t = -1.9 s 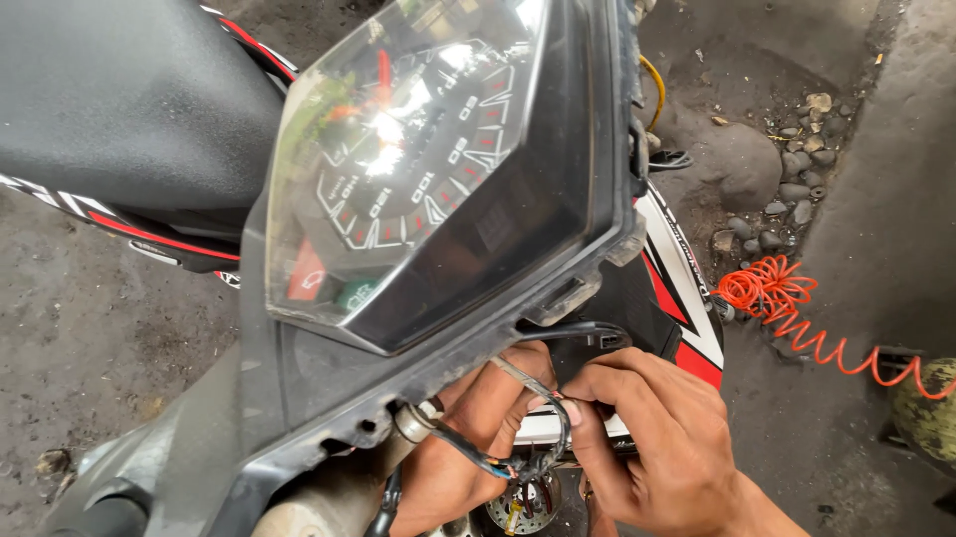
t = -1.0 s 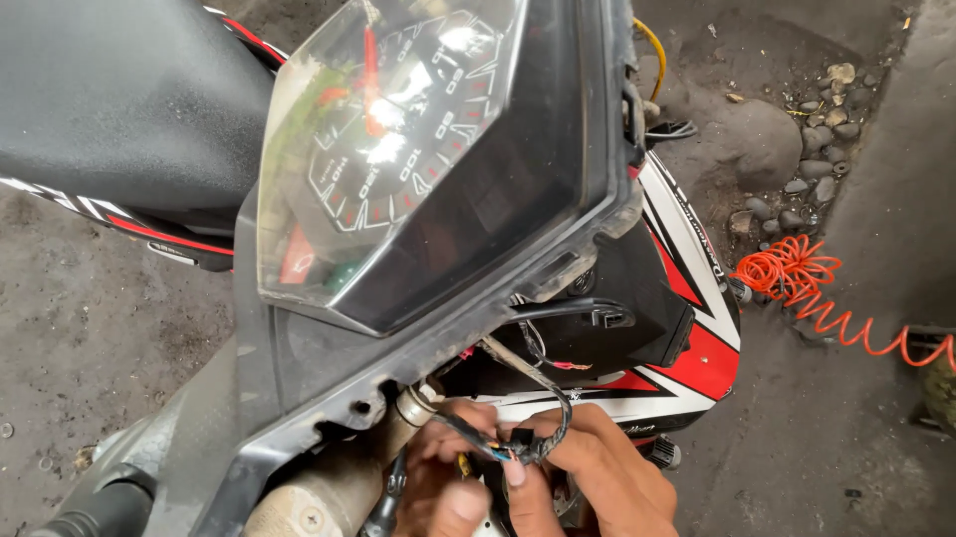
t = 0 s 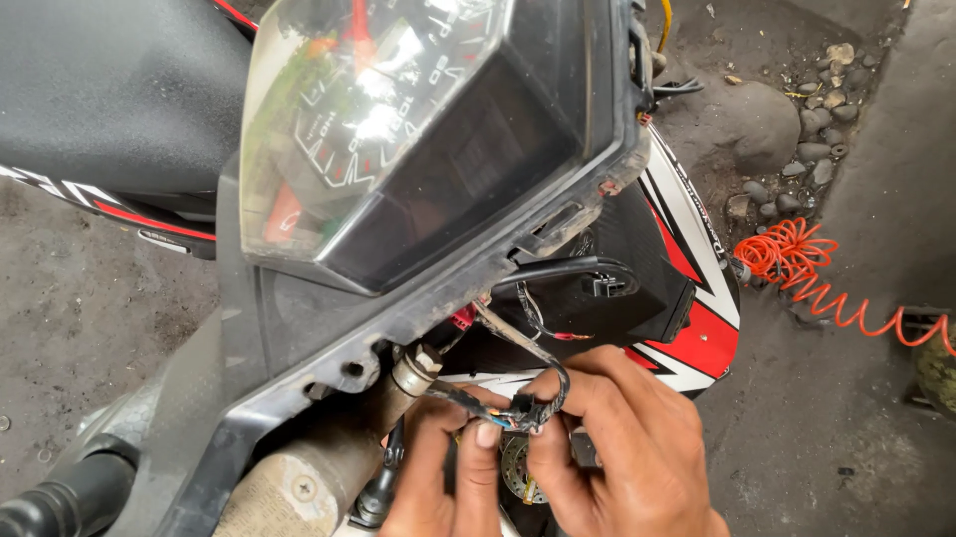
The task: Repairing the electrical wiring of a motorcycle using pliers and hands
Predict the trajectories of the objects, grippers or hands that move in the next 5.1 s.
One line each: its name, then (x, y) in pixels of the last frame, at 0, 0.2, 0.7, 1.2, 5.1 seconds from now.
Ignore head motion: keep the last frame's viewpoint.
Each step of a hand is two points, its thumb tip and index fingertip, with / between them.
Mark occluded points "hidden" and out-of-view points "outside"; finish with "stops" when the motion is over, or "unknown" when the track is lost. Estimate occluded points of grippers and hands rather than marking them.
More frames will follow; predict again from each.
black-taped wire bundle with connector: (524, 413) (527, 411) (528, 420) (532, 426) (543, 394)
left hand: (482, 419)/(506, 412) (492, 416)/(507, 400) (520, 447)/(506, 411) (486, 444)/(506, 415) (459, 461)/(467, 394)
right hand: (542, 409)/(541, 386) (535, 417)/(529, 388) (548, 426)/(533, 431) (513, 454)/(526, 413) (536, 434)/(550, 439)

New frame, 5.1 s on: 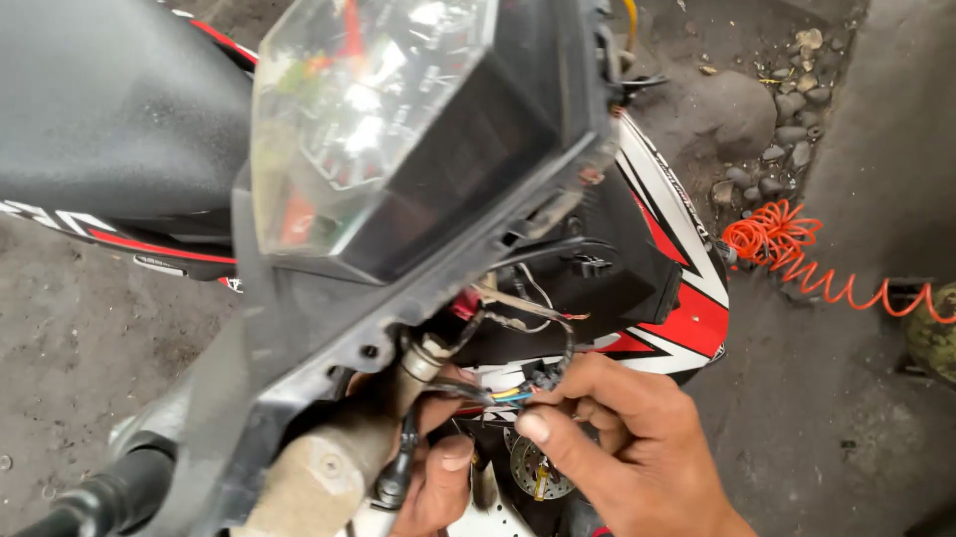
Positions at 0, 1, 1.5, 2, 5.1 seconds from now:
black-taped wire bundle with connector: (538, 380) (535, 362) (520, 352) (530, 367) hidden
left hand: (461, 449)/(465, 386) (473, 378)/(457, 353) (486, 366)/(476, 350) (475, 391)/(514, 364) unknown
right hand: (533, 418)/(546, 422) (468, 419)/(469, 414) unknown

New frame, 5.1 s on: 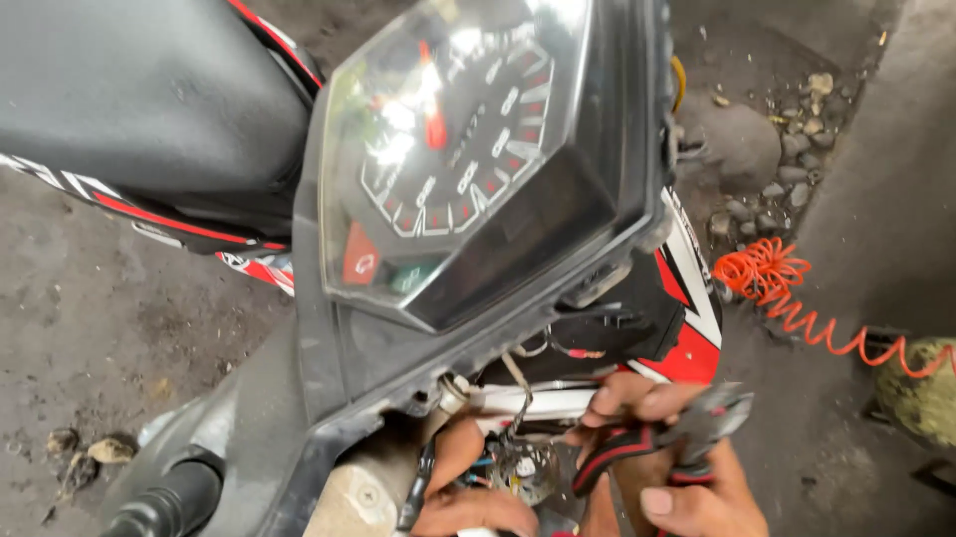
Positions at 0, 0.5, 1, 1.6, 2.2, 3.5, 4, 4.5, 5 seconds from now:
black-taped wire bundle with connector: hidden (526, 429) (530, 427) (537, 377) (542, 387) (547, 393) (559, 387) (562, 372) (565, 373)
red and black cutting pliers: (675, 439) (674, 476) (630, 460) (716, 441) (622, 452) (604, 483) (617, 476) (643, 472) (648, 443)
right hand: (654, 504)/(637, 424) (630, 465)/(610, 460) (556, 435)/(543, 429) (626, 381)/(618, 365) (557, 400)/(564, 400) (544, 408)/(551, 416) (568, 395)/(574, 401) (594, 385)/(586, 383) (561, 382)/(592, 361)

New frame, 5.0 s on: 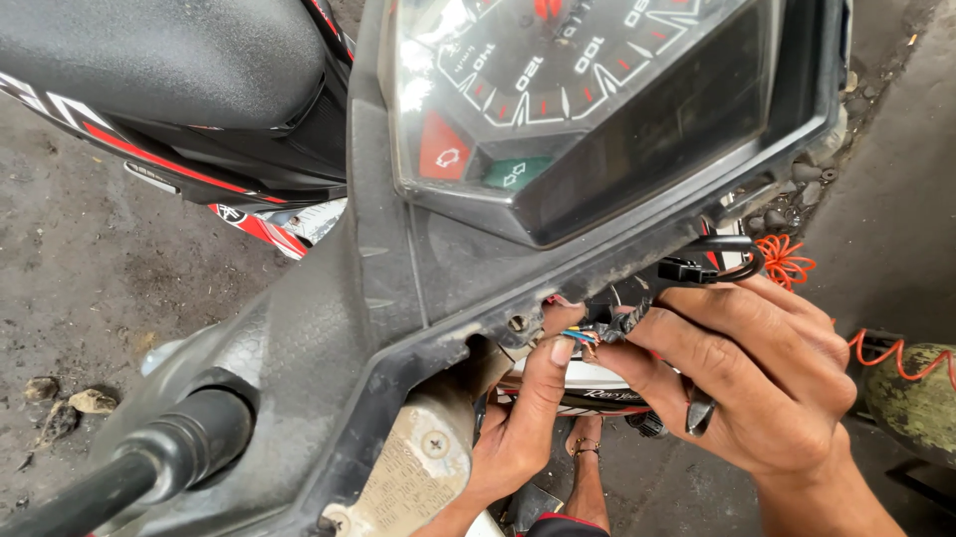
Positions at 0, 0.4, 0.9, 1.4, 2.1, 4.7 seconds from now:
red and black cutting pliers: (698, 410) (690, 407) (687, 415) (701, 424) (689, 442) (693, 384)
left hand: (560, 347)/(578, 313) (555, 364)/(571, 322) (557, 346)/(566, 317) (560, 350)/(567, 318) (571, 354)/(590, 337) unknown
right hand: (599, 339)/(637, 319) (590, 356)/(629, 345) (584, 345)/(622, 334) (592, 345)/(627, 335) (631, 372)/(602, 359) (595, 349)/(643, 339)

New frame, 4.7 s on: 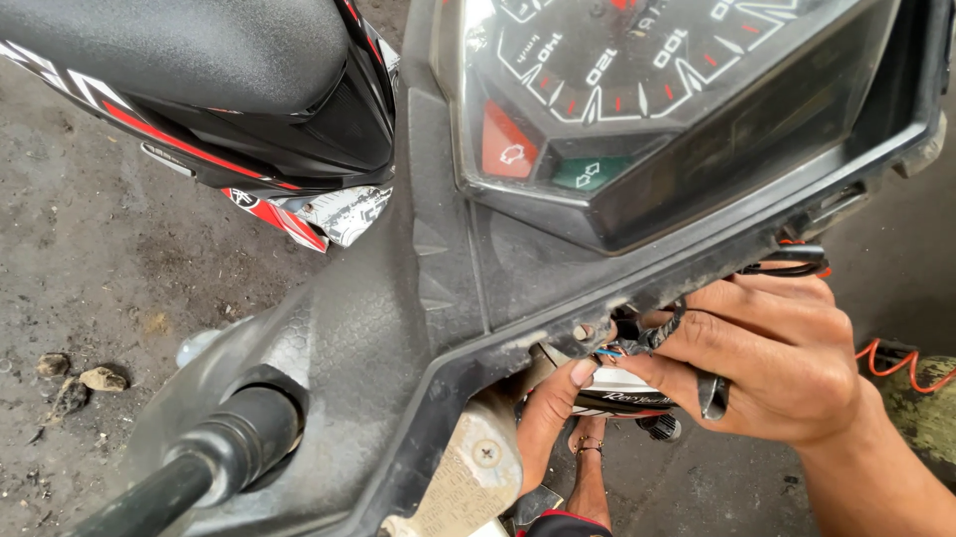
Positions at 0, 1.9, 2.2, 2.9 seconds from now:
black-taped wire bundle with connector: (629, 342) (618, 345) (609, 340) (621, 346)
red and black cutting pliers: (714, 397) (700, 454) (699, 445) (712, 443)
right hand: (612, 356)/(663, 347) (621, 352)/(639, 358) (616, 347)/(635, 351) (648, 361)/(647, 356)

